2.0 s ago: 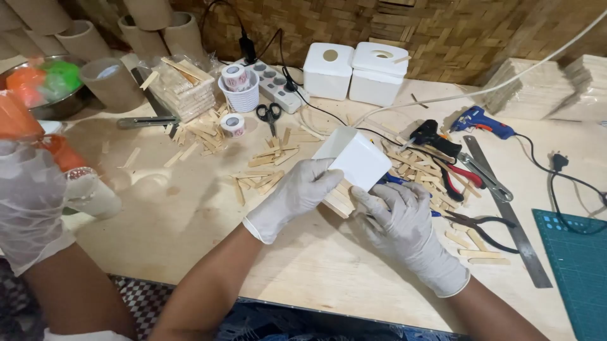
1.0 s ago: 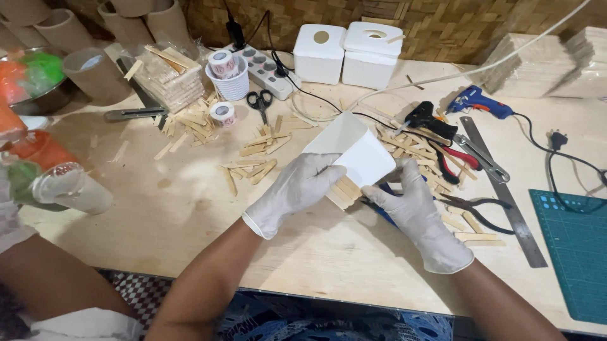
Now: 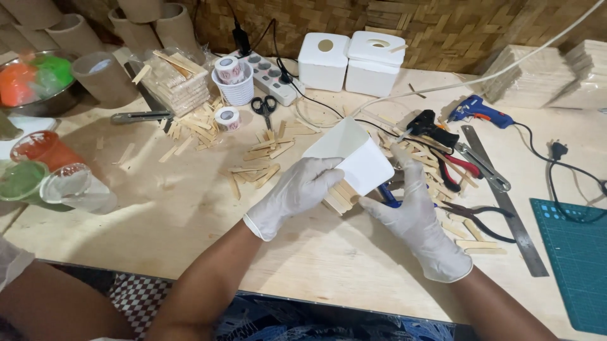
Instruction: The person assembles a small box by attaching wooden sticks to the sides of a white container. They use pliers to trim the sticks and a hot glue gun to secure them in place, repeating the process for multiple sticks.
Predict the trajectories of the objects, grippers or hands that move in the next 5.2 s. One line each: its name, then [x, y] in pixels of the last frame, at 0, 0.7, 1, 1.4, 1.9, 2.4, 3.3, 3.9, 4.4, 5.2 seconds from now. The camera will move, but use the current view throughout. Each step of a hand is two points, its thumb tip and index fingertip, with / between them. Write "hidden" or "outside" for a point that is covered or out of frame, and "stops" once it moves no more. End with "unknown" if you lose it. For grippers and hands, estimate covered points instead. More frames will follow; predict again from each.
white open container clad with sticks: [349, 161] [331, 147] [335, 150] [335, 149] [333, 148] [330, 143] [324, 140] stops
left hand: [340, 172]/[349, 172] [334, 163]/[347, 162] [341, 181]/[341, 180] [335, 187]/[333, 174] [332, 191]/[329, 176] [326, 192]/[330, 172] [279, 118]/[278, 113] [310, 140]/[309, 132] [339, 160]/[338, 149] [342, 161]/[345, 143]
right hand: [357, 200]/[397, 146] [373, 190]/[388, 162] [362, 197]/[381, 159] [367, 193]/[388, 170] [364, 197]/[364, 173] [339, 188]/[344, 164] [386, 182]/[392, 155] [425, 174]/[429, 162] [444, 165]/[451, 160] [437, 167]/[440, 163]

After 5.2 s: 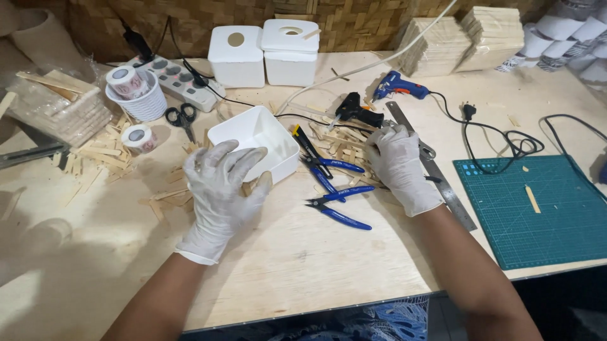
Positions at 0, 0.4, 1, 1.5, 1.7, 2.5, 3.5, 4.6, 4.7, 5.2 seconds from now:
wooden craft stick: hidden [356, 141] [321, 196] [313, 192] [312, 197] [312, 190] [283, 190] [277, 178] stops
blue-handled cutting pliers: [338, 206] [338, 206] [338, 206] [338, 206] [338, 206] [338, 206] [339, 200] [359, 194] [364, 189] [365, 181]
left hand: [270, 171]/[266, 153] [260, 170]/[254, 170] [302, 213]/[309, 212] [294, 208]/[299, 206] [292, 220]/[299, 214] [283, 211]/[291, 205] [294, 198]/[295, 207] [281, 190]/[291, 193] [280, 189]/[290, 193] [281, 190]/[292, 197]
right hand: [371, 150]/[373, 145] [381, 141]/[375, 135] [328, 189]/[322, 183] [328, 182]/[328, 176] [327, 183]/[326, 177] [329, 183]/[330, 178] [340, 217]/[343, 177] [355, 215]/[367, 187] [367, 207]/[376, 180] [351, 193]/[364, 162]

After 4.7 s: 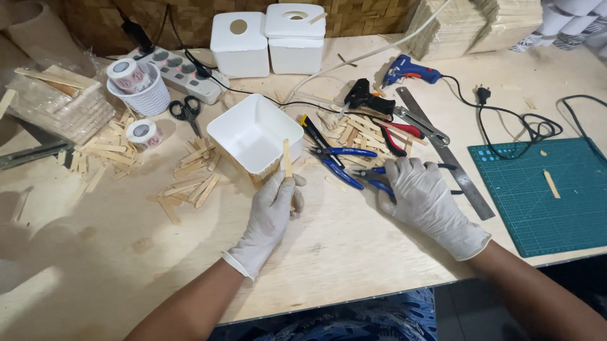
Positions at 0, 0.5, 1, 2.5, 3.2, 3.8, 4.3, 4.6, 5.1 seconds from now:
white open container clad with sticks: [255, 137] [255, 137] [255, 137] [255, 137] [274, 134] [302, 149] [300, 150] [297, 152] [292, 153]
wooden craft stick: [287, 169] [290, 169] [296, 169] [322, 178] [333, 163] [323, 172] [321, 174] [318, 173] [314, 172]
blue-handled cutting pliers: [378, 178] [379, 170] [413, 169] [398, 170] stops
blue-handled cutting pliers: [341, 159] [341, 159] [341, 153] [344, 185] [332, 184] stops
left hand: [292, 180]/[303, 184] [294, 181]/[306, 188] [298, 183]/[308, 189] [323, 188]/[321, 181] [294, 165]/[283, 149] [310, 176]/[310, 157] [297, 173]/[298, 159] [308, 169]/[306, 149] [301, 168]/[303, 165]
right hand: [382, 197]/[391, 168] [365, 182]/[378, 150] [347, 175]/[354, 140] [332, 207]/[333, 182] [347, 173]/[346, 173] [338, 179]/[339, 171] [335, 179]/[339, 172] [331, 178]/[337, 171] [331, 173]/[335, 165]

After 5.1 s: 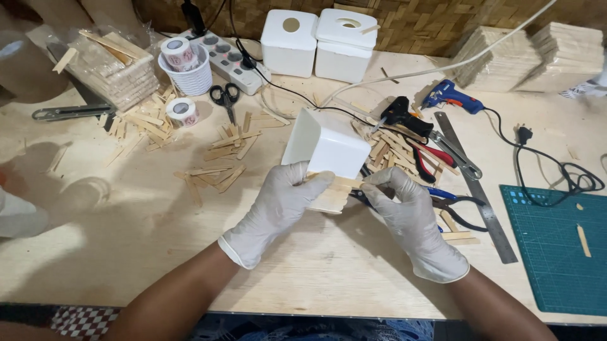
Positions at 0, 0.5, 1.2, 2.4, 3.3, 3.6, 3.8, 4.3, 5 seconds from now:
white open container clad with sticks: [326, 158] [325, 156] [310, 143] [304, 152] [319, 161] [321, 161] [322, 161] [316, 154] [288, 141]
wooden craft stick: [344, 181] [341, 178] [340, 171] [381, 162] [341, 169] [337, 173] [337, 175] [333, 172] [308, 148]
blue-handled cutting pliers: [361, 197] [361, 197] [361, 197] [361, 197] [361, 197] [361, 197] [361, 197] [361, 197] [379, 203]
left hand: [333, 175]/[336, 173] [335, 177]/[332, 178] [326, 173]/[324, 166] [324, 167]/[322, 162] [334, 171]/[329, 155] [338, 177]/[328, 154] [333, 171]/[326, 153] [323, 169]/[320, 150] [297, 147]/[285, 125]
right hand: [360, 185]/[366, 179] [354, 184]/[358, 173] [373, 174]/[378, 164] [363, 169]/[370, 172] [362, 162]/[365, 154] [358, 169]/[367, 170] [360, 171]/[369, 174] [364, 163]/[367, 158] [388, 227]/[401, 184]

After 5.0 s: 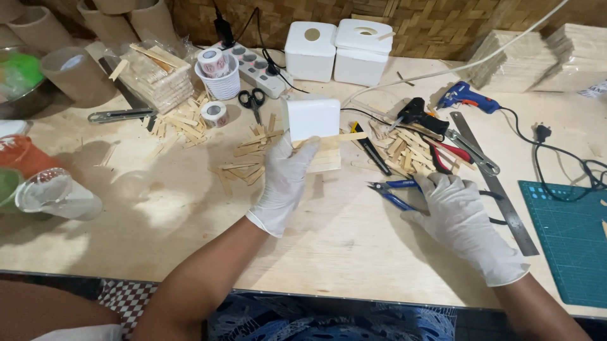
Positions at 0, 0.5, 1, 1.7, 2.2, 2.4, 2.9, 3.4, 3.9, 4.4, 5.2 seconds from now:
white open container clad with sticks: [313, 133] [313, 130] [317, 131] [322, 134] [326, 141] [328, 140] [332, 144] [310, 139] stops
wooden craft stick: [331, 139] [334, 142] [341, 154] [345, 156] [348, 159] [350, 159] [352, 161] [389, 145] [375, 157] [359, 169] [369, 158]
blue-handled cutting pliers: [397, 192] [403, 188] [362, 184] [371, 185] [373, 189] [375, 190] [375, 190] [404, 178] [401, 188] [387, 191] [395, 185]
left hand: [321, 138]/[310, 118] [323, 138]/[313, 118] [327, 157]/[323, 135] [331, 161]/[326, 135] [335, 160]/[329, 137] [340, 158]/[331, 137] [342, 156]/[335, 136] [335, 175]/[334, 152] [324, 143]/[328, 123] [339, 184]/[353, 185] [361, 172]/[377, 188]
right hand: [406, 218]/[418, 177] [405, 207]/[401, 186] [368, 196]/[352, 187] [370, 195]/[368, 183] [371, 195]/[368, 200] [372, 195]/[368, 199] [375, 194]/[370, 198] [403, 185]/[392, 186] [399, 193]/[391, 189] [384, 200]/[381, 175] [404, 192]/[384, 191]

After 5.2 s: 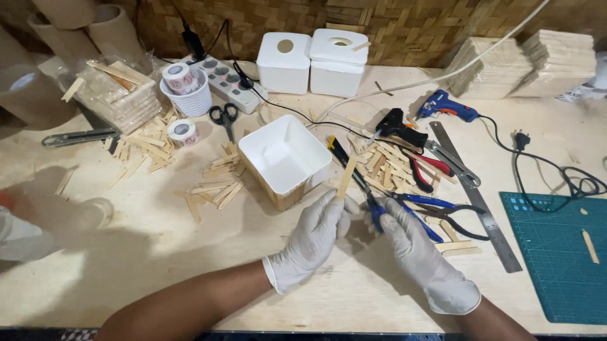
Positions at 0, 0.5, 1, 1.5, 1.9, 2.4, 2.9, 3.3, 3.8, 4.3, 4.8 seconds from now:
wooden craft stick: [345, 182] [351, 187] [350, 190] [352, 190] [353, 190] [351, 192] [356, 196] stops
blue-handled cutting pliers: [374, 209] [369, 216] [367, 216] [368, 218] [370, 218] [368, 219] [370, 219] [372, 222] [372, 225] [373, 229] [375, 229]
left hand: [337, 198]/[355, 214] [344, 205]/[357, 221] [343, 207]/[355, 223] [344, 208]/[356, 225] [344, 210]/[356, 226] [343, 212]/[355, 226] [346, 213]/[362, 228] [346, 213]/[363, 228] [345, 214]/[359, 230] stops
right hand: [383, 218]/[364, 213] [373, 227]/[362, 205] [370, 225]/[359, 207] [369, 227]/[359, 210] [369, 227]/[360, 212] [369, 227]/[359, 209] [373, 227]/[360, 220] [374, 231]/[364, 215] [372, 233]/[363, 213] [371, 235]/[367, 230] [371, 232]/[369, 228]

